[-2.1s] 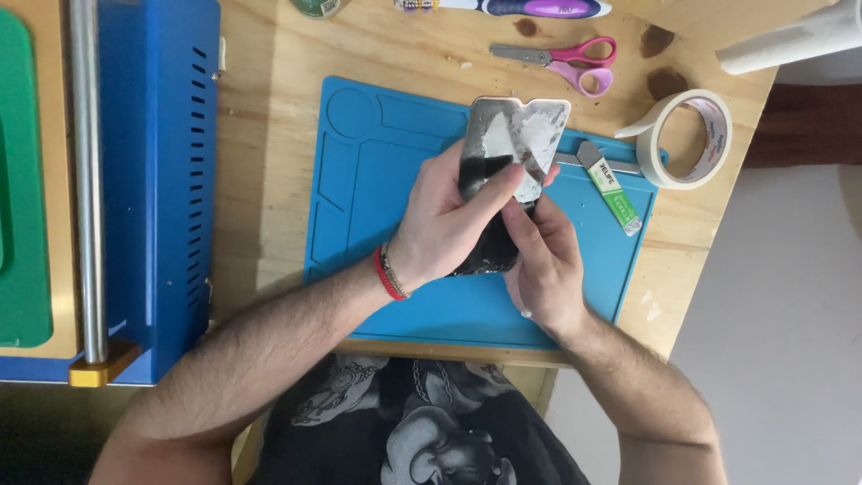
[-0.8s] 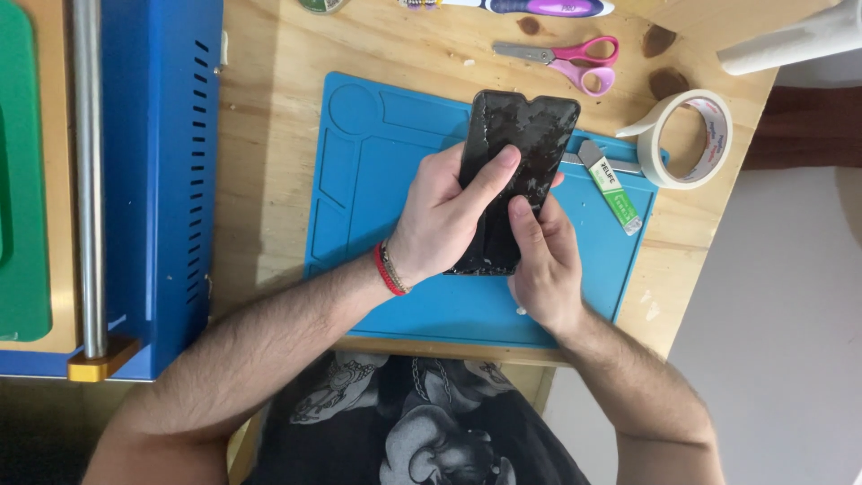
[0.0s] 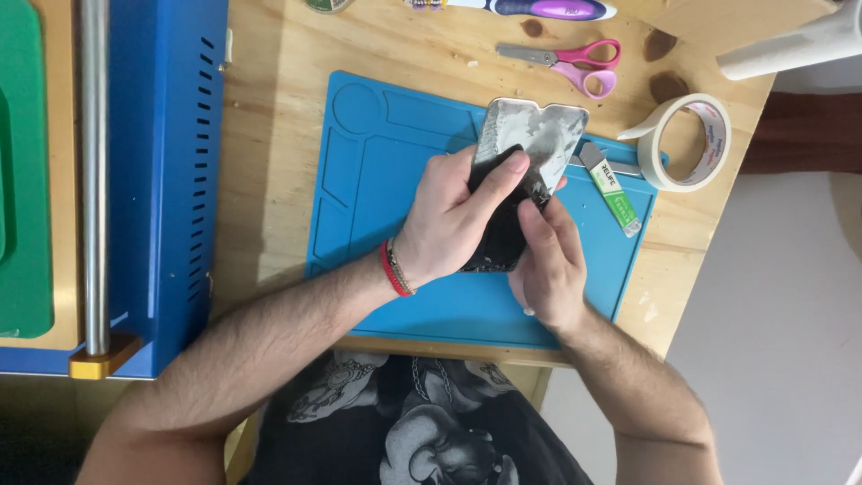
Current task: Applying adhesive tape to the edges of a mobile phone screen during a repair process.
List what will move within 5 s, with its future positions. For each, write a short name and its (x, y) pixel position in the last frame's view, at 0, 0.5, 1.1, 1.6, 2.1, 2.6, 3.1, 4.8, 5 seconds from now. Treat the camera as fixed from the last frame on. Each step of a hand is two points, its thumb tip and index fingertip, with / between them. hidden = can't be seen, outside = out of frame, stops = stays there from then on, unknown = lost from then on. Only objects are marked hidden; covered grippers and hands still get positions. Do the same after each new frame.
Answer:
phone with cracked black screen: (519, 185) (522, 184) (511, 183) (516, 183) (514, 181) (510, 181) (501, 181) (509, 184) (509, 183)
left hand: (526, 159)/(546, 167) (527, 162)/(548, 175) (521, 140)/(527, 172) (523, 157)/(550, 163) (525, 151)/(549, 163) (523, 141)/(542, 172) (508, 147)/(538, 155) (518, 156)/(547, 170) (519, 155)/(548, 169)
right hand: (530, 207)/(514, 165) (517, 219)/(508, 169) (510, 204)/(490, 187) (536, 213)/(535, 178) (521, 203)/(493, 193) (518, 223)/(532, 208) (534, 219)/(491, 210) (513, 209)/(487, 207) (514, 202)/(486, 200)

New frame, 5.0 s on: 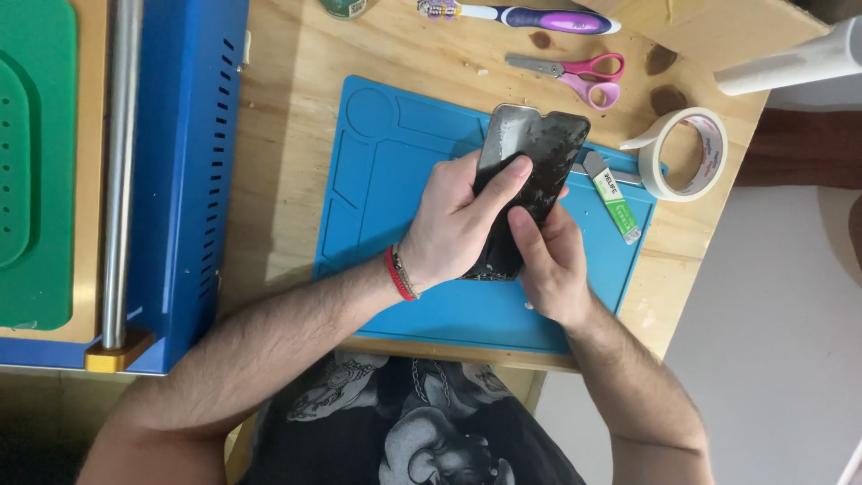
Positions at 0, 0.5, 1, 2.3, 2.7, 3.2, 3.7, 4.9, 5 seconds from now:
phone with cracked black screen: (520, 191) (517, 190) (525, 187) (502, 186) (507, 186) (501, 183) (488, 166) (517, 173) (519, 174)
left hand: (534, 165)/(559, 179) (533, 160)/(560, 176) (531, 158)/(559, 175) (503, 142)/(489, 193) (508, 138)/(495, 190) (498, 133)/(490, 183) (494, 130)/(487, 174) (539, 174)/(515, 148) (538, 187)/(518, 152)
right hand: (524, 209)/(496, 207) (516, 219)/(497, 205) (529, 214)/(511, 171) (508, 194)/(518, 199) (530, 191)/(528, 201) (564, 194)/(551, 208) (536, 192)/(536, 201) (538, 218)/(523, 203) (540, 222)/(526, 207)

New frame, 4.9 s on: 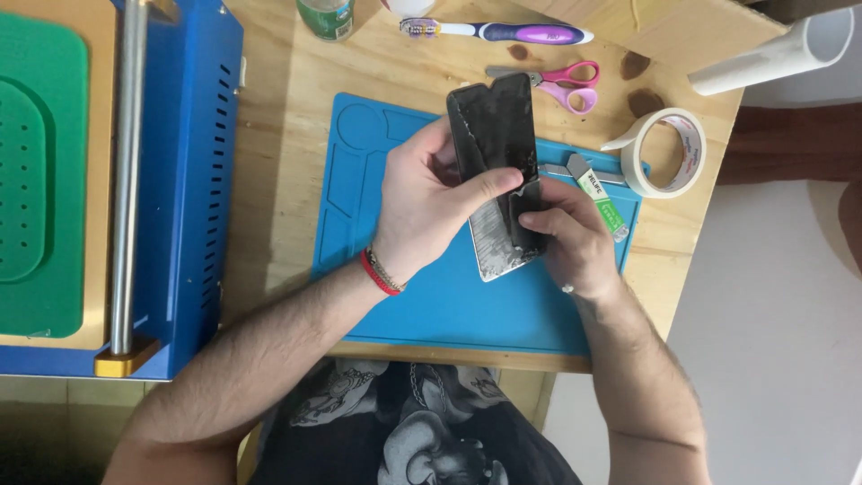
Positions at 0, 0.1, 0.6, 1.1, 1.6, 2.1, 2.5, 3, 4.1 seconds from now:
phone with cracked black screen: (501, 176) (503, 177) (497, 157) (500, 159) (522, 176) (523, 180) (529, 188) (513, 169) (508, 168)
left hand: (519, 175)/(496, 152) (518, 186)/(499, 155) (438, 177)/(467, 144) (486, 190)/(529, 189) (523, 230)/(532, 235) (527, 224)/(547, 229) (530, 228)/(550, 228) (525, 207)/(545, 198) (521, 208)/(538, 189)
right hand: (526, 219)/(510, 205) (528, 223)/(514, 209) (499, 216)/(519, 209) (513, 205)/(517, 192) (522, 193)/(529, 199) (558, 182)/(555, 203) (598, 179)/(594, 175) (561, 191)/(562, 179) (540, 220)/(524, 185)

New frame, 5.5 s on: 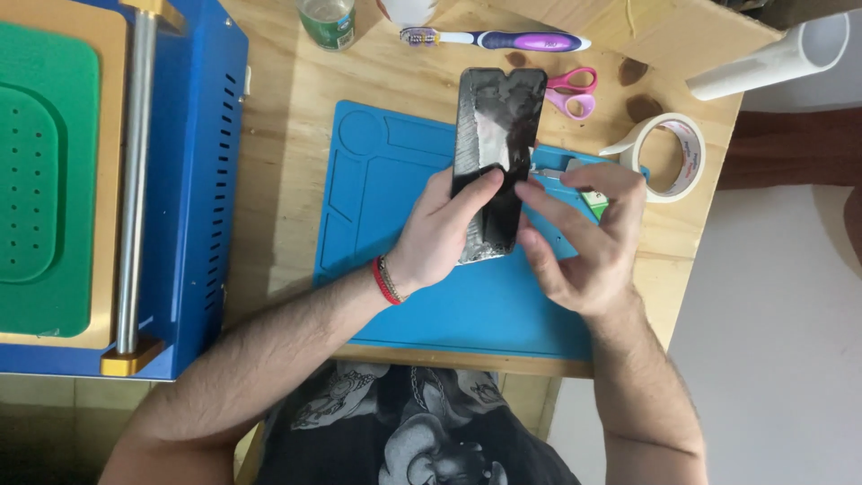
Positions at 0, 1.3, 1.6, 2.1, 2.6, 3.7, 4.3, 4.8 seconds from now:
phone with cracked black screen: (493, 163) (518, 182) (519, 187) (518, 184) (519, 183) (524, 192) stops
left hand: (508, 164)/(532, 197) (517, 186)/(553, 194) (520, 192)/(555, 194) (513, 197)/(552, 186) (513, 199)/(548, 197) (512, 195)/(544, 212) (512, 189)/(540, 214) (520, 191)/(543, 221)
right hand: (518, 232)/(518, 202) (543, 220)/(526, 229) (535, 215)/(516, 233) (540, 217)/(523, 236) (531, 221)/(512, 231) (534, 220)/(517, 240) (518, 232)/(516, 242) (522, 229)/(517, 233)

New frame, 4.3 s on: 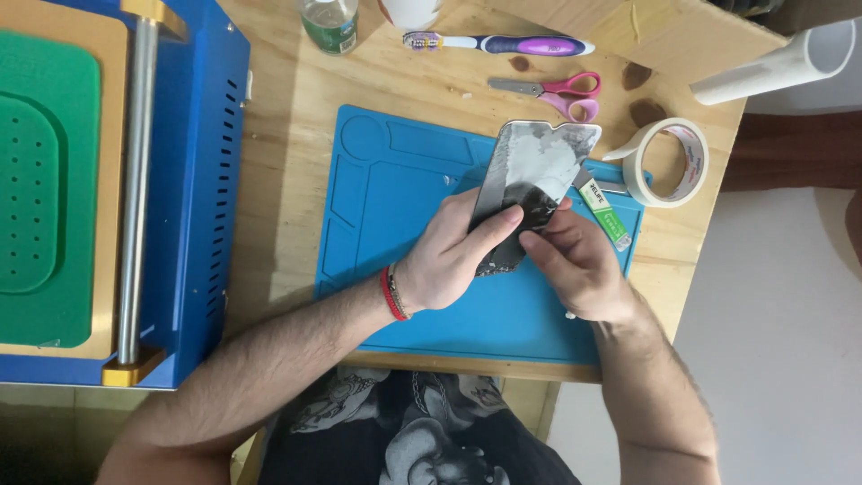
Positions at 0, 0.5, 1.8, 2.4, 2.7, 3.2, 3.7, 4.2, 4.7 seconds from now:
phone with cracked black screen: (528, 195) (530, 195) (524, 186) (514, 179) (516, 182) (516, 179) (526, 186) (526, 193) (535, 187)
left hand: (514, 196)/(543, 220) (523, 199)/(545, 227) (512, 190)/(517, 230) (513, 192)/(509, 236) (511, 189)/(505, 236) (510, 188)/(506, 240) (502, 199)/(505, 243) (533, 200)/(510, 256) (542, 225)/(532, 158)
right hand: (519, 236)/(517, 246) (524, 234)/(518, 237) (513, 244)/(505, 229) (542, 220)/(540, 256) (546, 219)/(542, 252) (541, 221)/(540, 249) (536, 231)/(539, 258) (548, 225)/(546, 253) (557, 204)/(538, 215)

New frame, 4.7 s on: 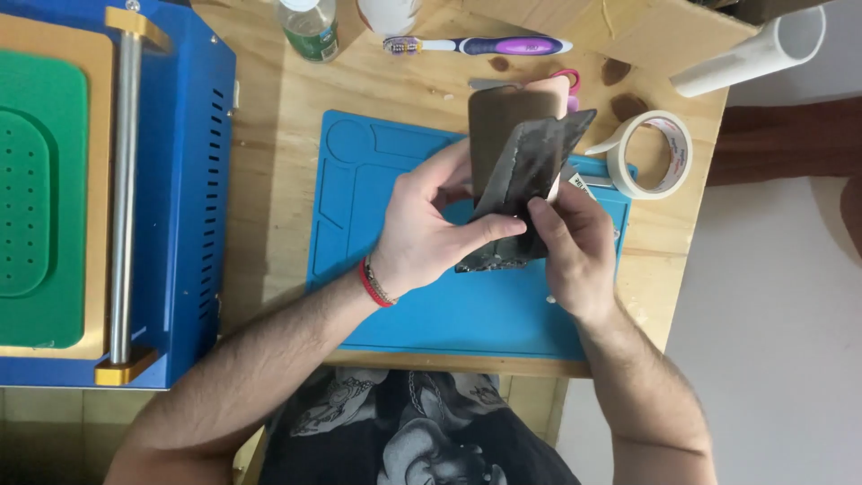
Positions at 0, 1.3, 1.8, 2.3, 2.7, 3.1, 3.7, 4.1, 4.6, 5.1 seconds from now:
phone with cracked black screen: (516, 185) (482, 208) (549, 235) (566, 204) (544, 229) (536, 231) (533, 220) (529, 217) stops
left hand: (522, 220)/(509, 156) (478, 174)/(479, 150) (515, 251)/(516, 266) (538, 269)/(551, 251) (526, 254)/(558, 266) (532, 251)/(545, 285) (522, 230)/(534, 260) (524, 226)/(534, 260) (524, 221)/(532, 261) (516, 220)/(518, 258)
right hand: (540, 201)/(523, 213) (521, 210)/(516, 214) (547, 227)/(565, 193) (526, 219)/(576, 167) (519, 247)/(554, 209) (498, 235)/(566, 150) (487, 226)/(543, 179) (483, 217)/(547, 157) (487, 202)/(538, 155) (505, 183)/(541, 159)

